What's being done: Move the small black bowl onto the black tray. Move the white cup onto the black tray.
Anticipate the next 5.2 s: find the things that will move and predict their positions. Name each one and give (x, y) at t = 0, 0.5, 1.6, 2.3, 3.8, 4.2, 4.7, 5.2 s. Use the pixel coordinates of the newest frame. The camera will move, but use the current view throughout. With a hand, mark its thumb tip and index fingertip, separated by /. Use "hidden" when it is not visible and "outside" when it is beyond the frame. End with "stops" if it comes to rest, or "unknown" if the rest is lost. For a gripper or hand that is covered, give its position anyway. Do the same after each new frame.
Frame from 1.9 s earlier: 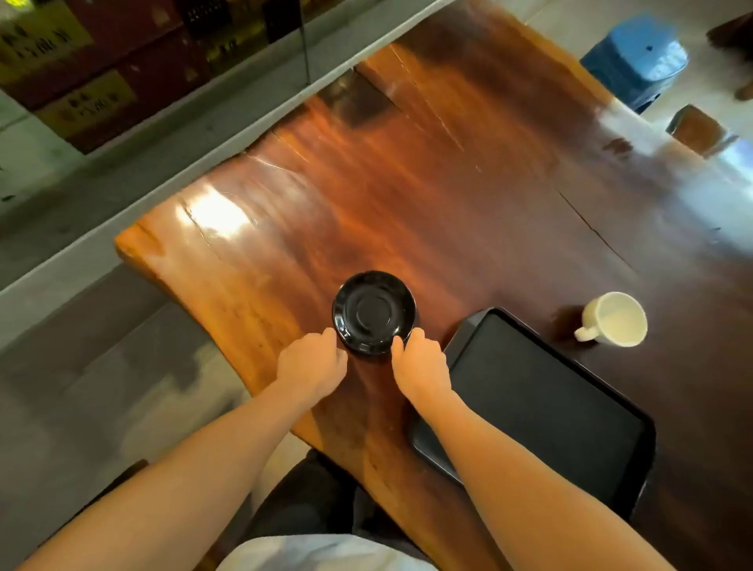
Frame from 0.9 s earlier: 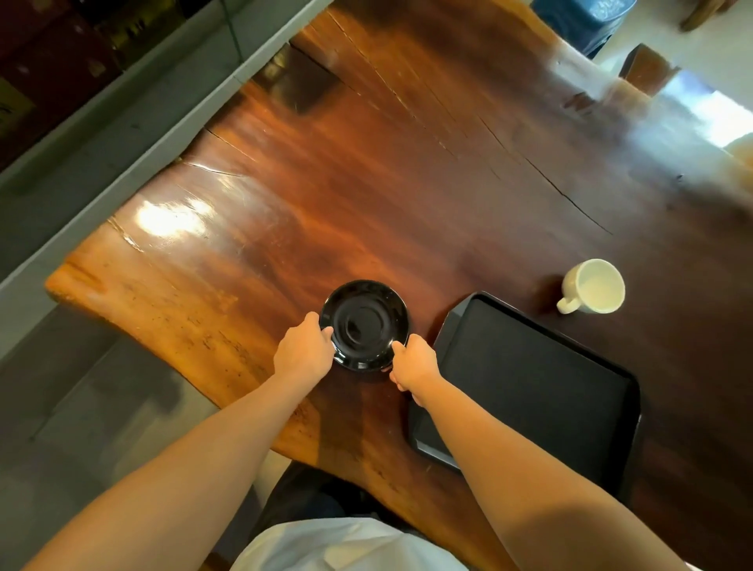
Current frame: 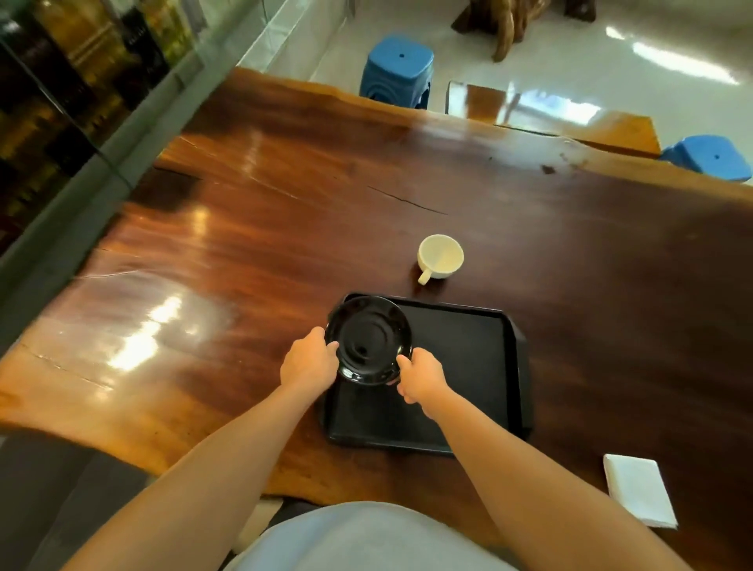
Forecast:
small black bowl: (369, 340) (410, 345) (380, 333) stops
left hand: (333, 339)/(323, 344) (375, 344)/(362, 351) (349, 339)/(343, 348) (351, 338)/(346, 348) (353, 325)/(348, 345) (384, 284)/(376, 293) (412, 268)/(409, 260) (425, 277)/(419, 239)
right hand: (405, 365)/(403, 368) (443, 363)/(445, 371) (410, 340)/(417, 350) (410, 342)/(416, 349) (417, 336)/(418, 345) (448, 310)/(447, 315) (448, 288)/(457, 274) (434, 283)/(453, 258)

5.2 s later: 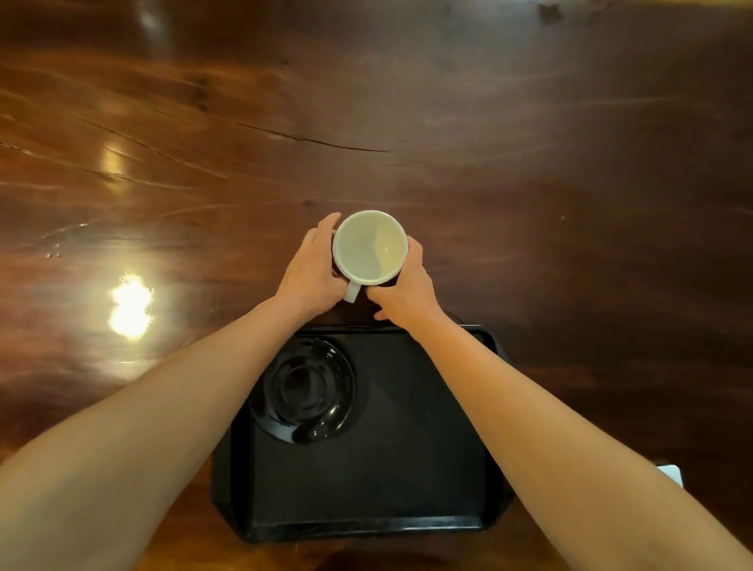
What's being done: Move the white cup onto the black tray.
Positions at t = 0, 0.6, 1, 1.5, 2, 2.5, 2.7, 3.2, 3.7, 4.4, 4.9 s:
white cup: (369, 248) (371, 264) (363, 306) (358, 424) (348, 495) (373, 485) (386, 468) (408, 436) (429, 417) (434, 395) (433, 392)
left hand: (357, 283)/(339, 216) (378, 305)/(348, 244) (372, 348)/(335, 282) (382, 467)/(322, 385) (370, 530)/(314, 452) (393, 530)/(342, 446) (397, 515)/(357, 437) (416, 480)/(386, 414) (434, 456)/(406, 397) (431, 428)/(407, 378) (435, 427)/(409, 375)
right hand: (371, 292)/(399, 237) (365, 299)/(396, 243) (356, 344)/(387, 276) (357, 466)/(388, 375) (361, 539)/(376, 450) (373, 530)/(393, 441) (385, 509)/(406, 425) (415, 470)/(429, 402) (437, 449)/(448, 389) (445, 425)/(456, 370) (441, 421)/(454, 369)

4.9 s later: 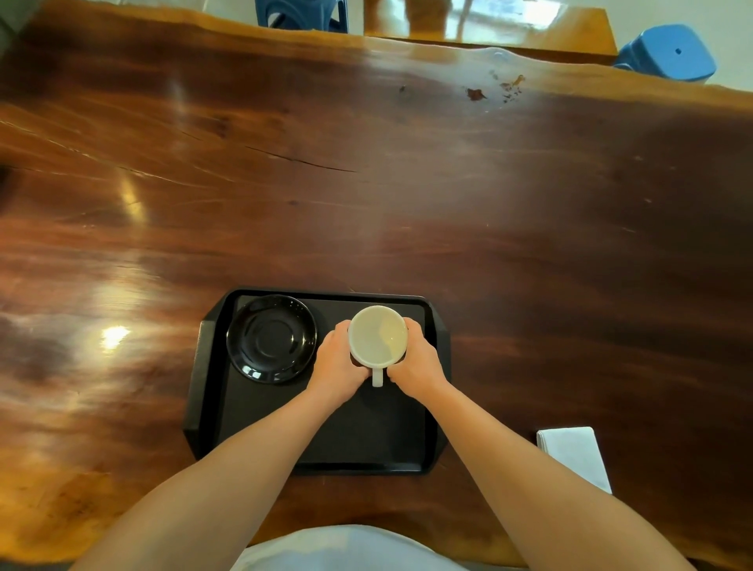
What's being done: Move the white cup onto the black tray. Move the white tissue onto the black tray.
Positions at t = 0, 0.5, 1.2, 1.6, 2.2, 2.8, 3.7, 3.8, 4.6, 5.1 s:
folded white tissue: (575, 458) (575, 458) (575, 458) (575, 458) (575, 458) (564, 457) (527, 437) (516, 418) (337, 385) (297, 416)
left hand: (378, 366)/(360, 326) (378, 368)/(362, 325) (366, 375)/(358, 349) (423, 402)/(426, 400) (510, 442)/(511, 440) (556, 443)/(549, 414) (542, 412)/(531, 401) (525, 394)/(513, 385) (324, 394)/(323, 380) (288, 438)/(279, 416)
right hand: (382, 357)/(395, 319) (379, 358)/(396, 322) (408, 389)/(420, 346) (464, 422)/(464, 404) (556, 476)/(556, 462) (580, 479)/(607, 460) (543, 451)/(552, 442) (533, 431)/(543, 417) (348, 402)/(354, 375) (314, 456)/(313, 414)

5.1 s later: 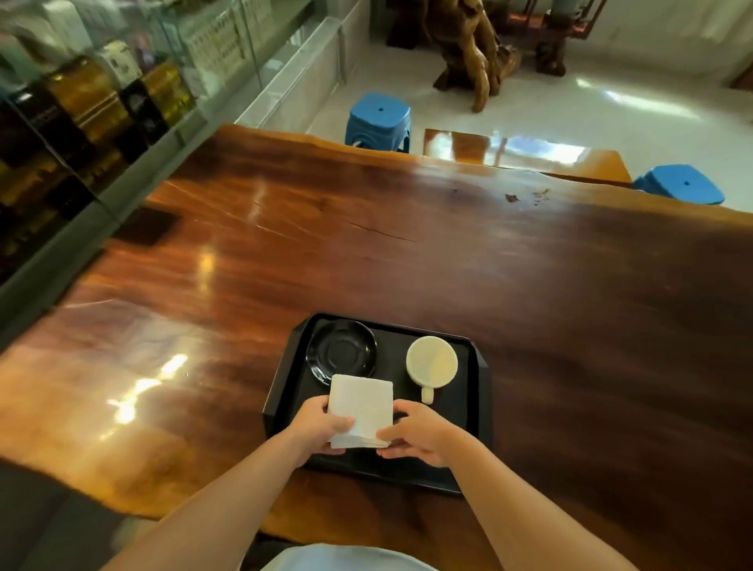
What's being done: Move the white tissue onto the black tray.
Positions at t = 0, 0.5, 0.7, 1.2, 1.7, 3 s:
folded white tissue: (360, 411) (333, 424) (330, 428) stops
left hand: (355, 422)/(349, 404) (315, 444)/(312, 424) (308, 446)/(306, 427) (302, 435)/(306, 417) (304, 438)/(304, 417) (295, 431)/(295, 432)
right hand: (376, 438)/(375, 409) (348, 453)/(347, 430) (342, 458)/(344, 435) (341, 456)/(349, 431) (348, 452)/(354, 443) (348, 447)/(356, 450)

